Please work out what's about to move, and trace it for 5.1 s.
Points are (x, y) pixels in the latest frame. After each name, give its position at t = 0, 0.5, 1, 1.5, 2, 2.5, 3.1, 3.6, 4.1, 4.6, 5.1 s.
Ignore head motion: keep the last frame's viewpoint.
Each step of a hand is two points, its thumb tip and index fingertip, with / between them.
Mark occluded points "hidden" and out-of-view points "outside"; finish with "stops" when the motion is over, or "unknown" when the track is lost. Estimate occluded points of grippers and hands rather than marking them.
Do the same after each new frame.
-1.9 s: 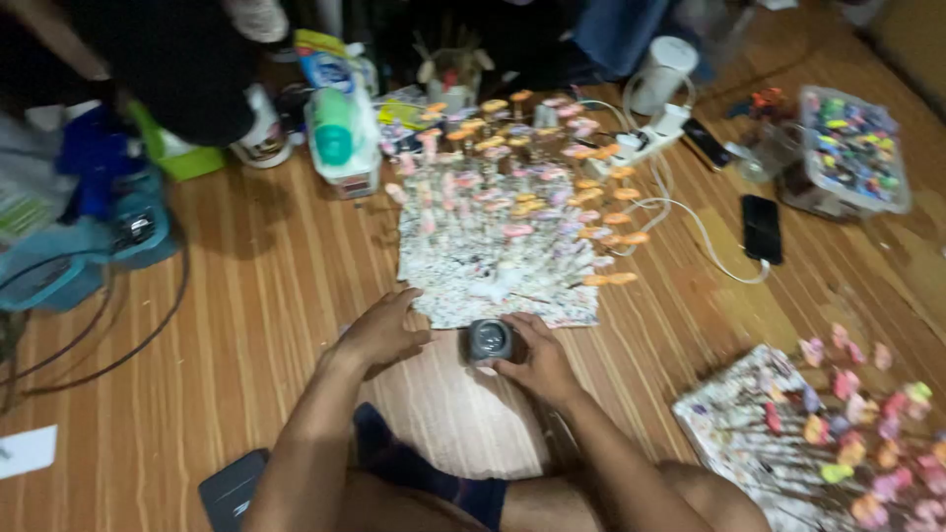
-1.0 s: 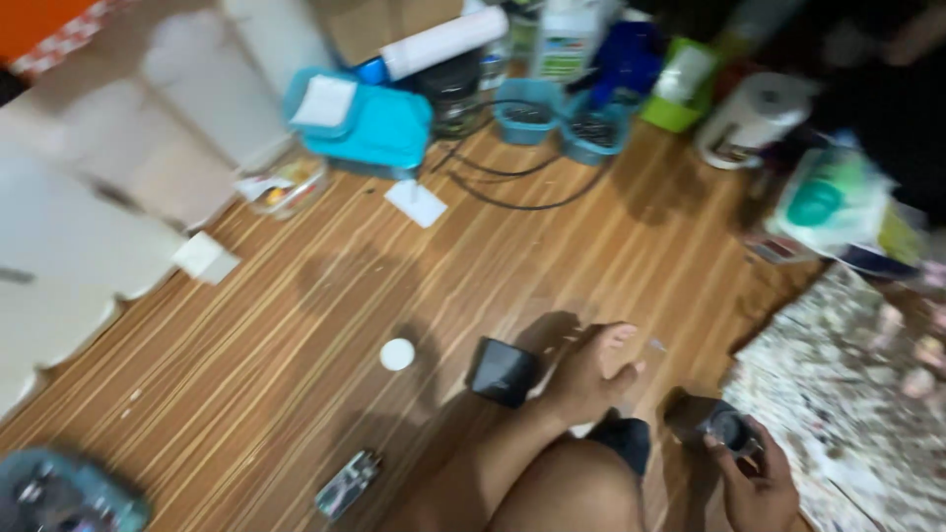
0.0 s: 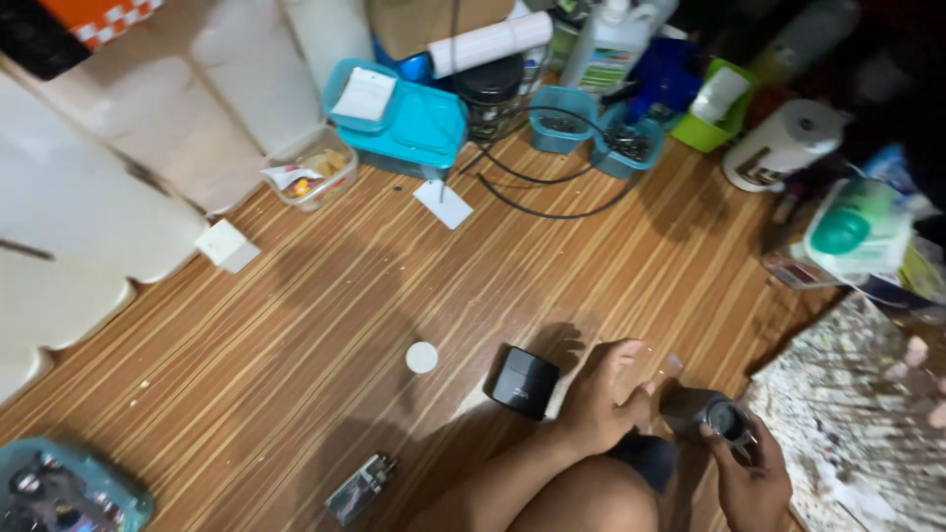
small dark glass jar: (718, 418) (766, 478) outside outside (809, 529) (806, 522) (799, 515) (783, 522) stops
left hand: (647, 389)/(639, 344) (782, 429)/(797, 370) (784, 455)/(814, 417) (783, 463)/(819, 434) (766, 466)/(802, 441) (764, 466)/(798, 441) (779, 478)/(813, 447) (777, 484)/(806, 450) outside outside outside
right hand: (711, 434)/(735, 411) (763, 498)/(801, 483) outside outside outside (799, 529)/(863, 529) (792, 531)/(861, 528) outside outside outside outside

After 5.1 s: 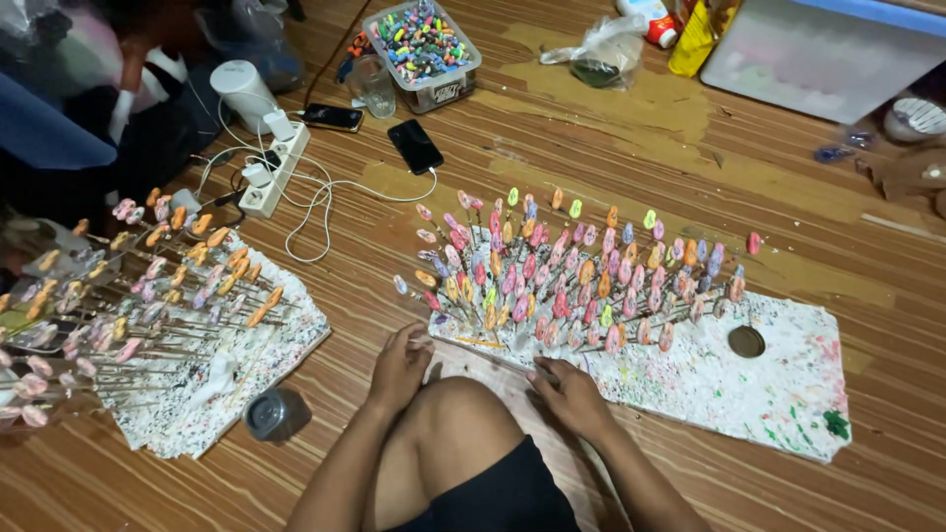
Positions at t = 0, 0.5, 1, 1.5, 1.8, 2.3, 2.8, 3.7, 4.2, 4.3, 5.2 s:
small dark glass jar: (275, 414) (275, 414) (275, 414) (275, 414) (275, 414) (275, 414) (275, 414) (275, 414) (282, 406) (279, 407) (409, 330)
long foam board with colorful lures on sticks: (643, 337) (643, 337) (643, 337) (643, 337) (504, 241) (496, 232) stops
left hand: (433, 351)/(424, 328) (445, 354)/(443, 326) (413, 336)/(413, 308) (369, 322)/(353, 297) (372, 322)/(335, 299) (408, 348)/(348, 317) (408, 354)/(350, 321) (367, 367)/(355, 339) (248, 368)/(238, 351) (240, 367)/(232, 351) (367, 331)/(362, 305)
right hand: (536, 378)/(536, 361) (535, 383)/(538, 357) (504, 348)/(504, 330) (444, 313)/(441, 297) (427, 309)/(423, 293) (482, 339)/(474, 288) (495, 348)/(482, 293) (421, 328)/(419, 286) (298, 426)/(275, 377) (295, 428)/(273, 380) (422, 351)/(416, 306)

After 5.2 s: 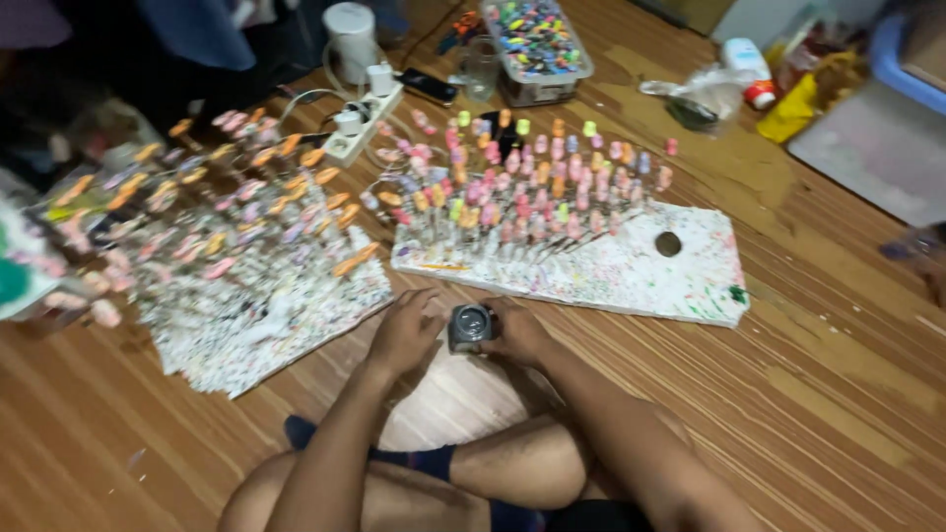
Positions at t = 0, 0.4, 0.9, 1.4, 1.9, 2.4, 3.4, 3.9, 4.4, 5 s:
round gold jar lid with red sticker: (668, 242) (668, 242) (668, 242) (676, 248) (581, 299) (485, 312) (478, 309) stops
left hand: (443, 319)/(439, 290) (505, 325)/(509, 300) (605, 301)/(601, 274) (605, 303)/(600, 277) (516, 332)/(518, 295) (466, 340)/(453, 296) (472, 344)/(470, 301) (470, 343)/(469, 300) (472, 342)/(472, 298) (468, 336)/(468, 299)
right hand: (479, 351)/(481, 304) (592, 302)/(608, 273) (658, 269)/(679, 254) (655, 269)/(665, 265) (571, 326)/(583, 280) (488, 334)/(482, 292) (470, 323)/(493, 303) (481, 314)/(497, 280) (485, 337)/(480, 289) (469, 323)/(493, 305)

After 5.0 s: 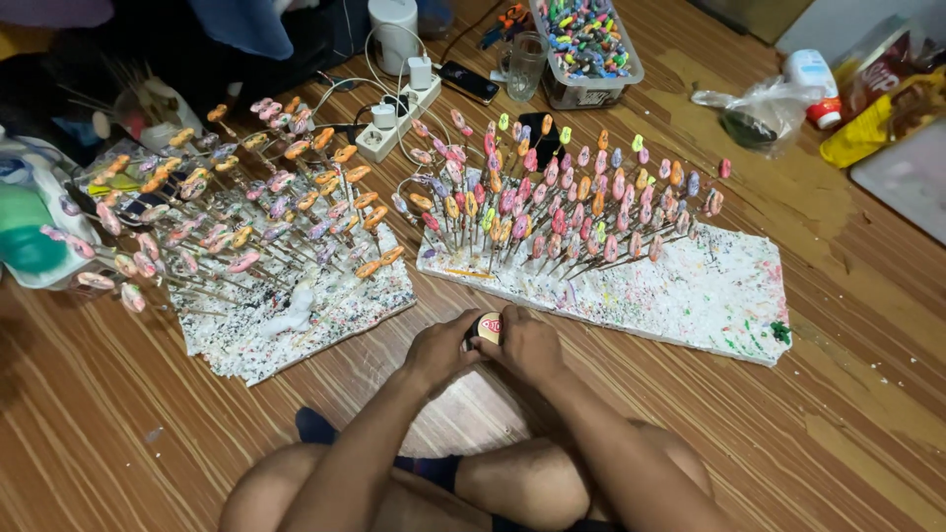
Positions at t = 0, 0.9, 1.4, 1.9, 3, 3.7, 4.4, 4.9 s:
small dark glass jar: (479, 337) (410, 339) (395, 337) stops
round gold jar lid with red sticker: (489, 328) (406, 328) (391, 326) stops
long foam board with colorful lures on sticks: (606, 272) (606, 272) (606, 272) (620, 272) (620, 242) (595, 217) stops
thin yellow-handled tool: (470, 273) (450, 275) hidden hidden hidden (622, 283) hidden hidden
left hand: (478, 356)/(482, 317) (411, 365)/(400, 318) (389, 359)/(376, 314) (385, 360)/(369, 313) (478, 319)/(459, 297) (501, 336)/(495, 305) (479, 270)/(463, 256) (477, 280)/(452, 249)
right hand: (480, 342)/(507, 324) (464, 300)/(463, 284) (472, 298)/(469, 273) (498, 307)/(497, 282) (596, 306)/(605, 307) (610, 284)/(613, 275) (546, 310)/(567, 306) (553, 306)/(568, 304)

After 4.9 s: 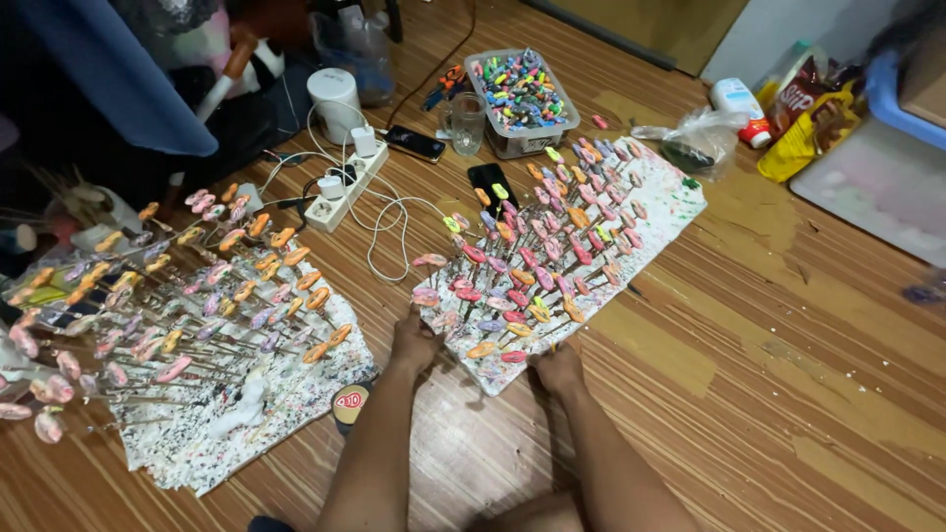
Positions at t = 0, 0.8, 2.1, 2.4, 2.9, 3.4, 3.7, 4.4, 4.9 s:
long foam board with colorful lures on sticks: (559, 266) (556, 261) (582, 250) stops
thin yellow-handled tool: hidden hidden hidden hidden (497, 386) (490, 413) (489, 404) stops
pink lure on a wooden stick: hidden hidden (504, 313) (500, 310) (444, 348) (441, 386) (441, 376) (440, 383) (441, 385)
left hand: (447, 338)/(419, 307) (469, 359)/(435, 325) (495, 339)/(491, 316) (504, 327)/(507, 315) (472, 393)/(475, 400) (461, 455)/(465, 465) (423, 409)/(421, 381) (417, 388)/(429, 382) (413, 389)/(428, 388)
right hand: (528, 358)/(544, 353) (551, 352)/(569, 340) (522, 384)/(536, 359) (512, 386)/(524, 366) (485, 387)/(479, 360) (460, 413)/(455, 400) (453, 404)/(453, 390) (453, 406)/(454, 400) (452, 405)/(452, 398)

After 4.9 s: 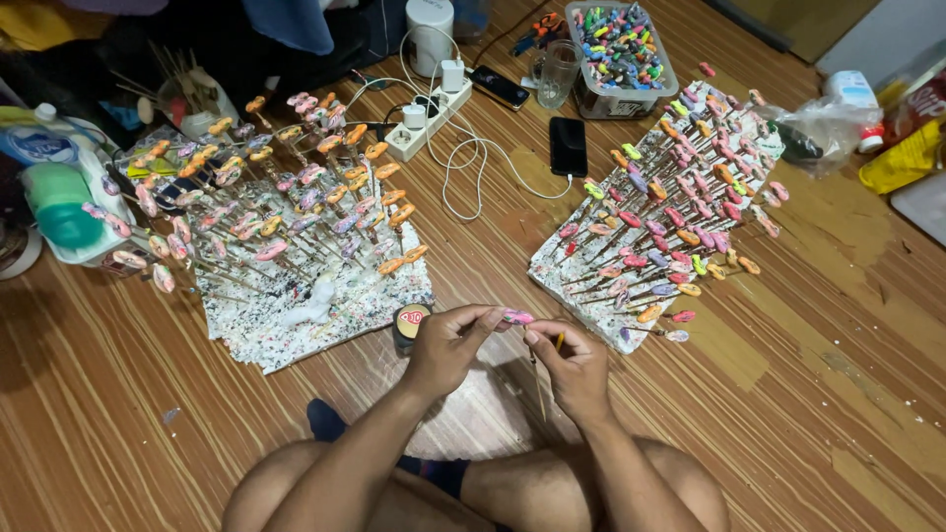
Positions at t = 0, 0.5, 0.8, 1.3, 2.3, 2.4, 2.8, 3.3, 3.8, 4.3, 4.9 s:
thin yellow-handled tool: (559, 341) (550, 343) (544, 343) (535, 343) (521, 338) (519, 338) (517, 335) (519, 335) (520, 340) (528, 347) hidden
pink lure on a wooden stick: (519, 318) (518, 321) (520, 318) (514, 316) (506, 333) (509, 334) (505, 332) (506, 331) (505, 331) (508, 346) (513, 318)
left hand: (497, 315)/(509, 317) (498, 317)/(511, 311) (503, 320)/(514, 303) (503, 319)/(515, 305) (505, 348)/(513, 320) (508, 350)/(513, 325) (506, 347)/(512, 323) (508, 345)/(512, 322) (502, 345)/(509, 322) (505, 346)/(522, 336) (508, 326)/(525, 310)
right hand: (524, 339)/(525, 333) (516, 338)/(513, 327) (528, 330)/(525, 325) (526, 329)/(521, 323) (531, 353)/(532, 334) (527, 351)/(527, 338) (522, 350)/(522, 333) (524, 351)/(523, 335) (523, 354)/(522, 342) (533, 351)/(529, 348) (540, 331)/(544, 330)

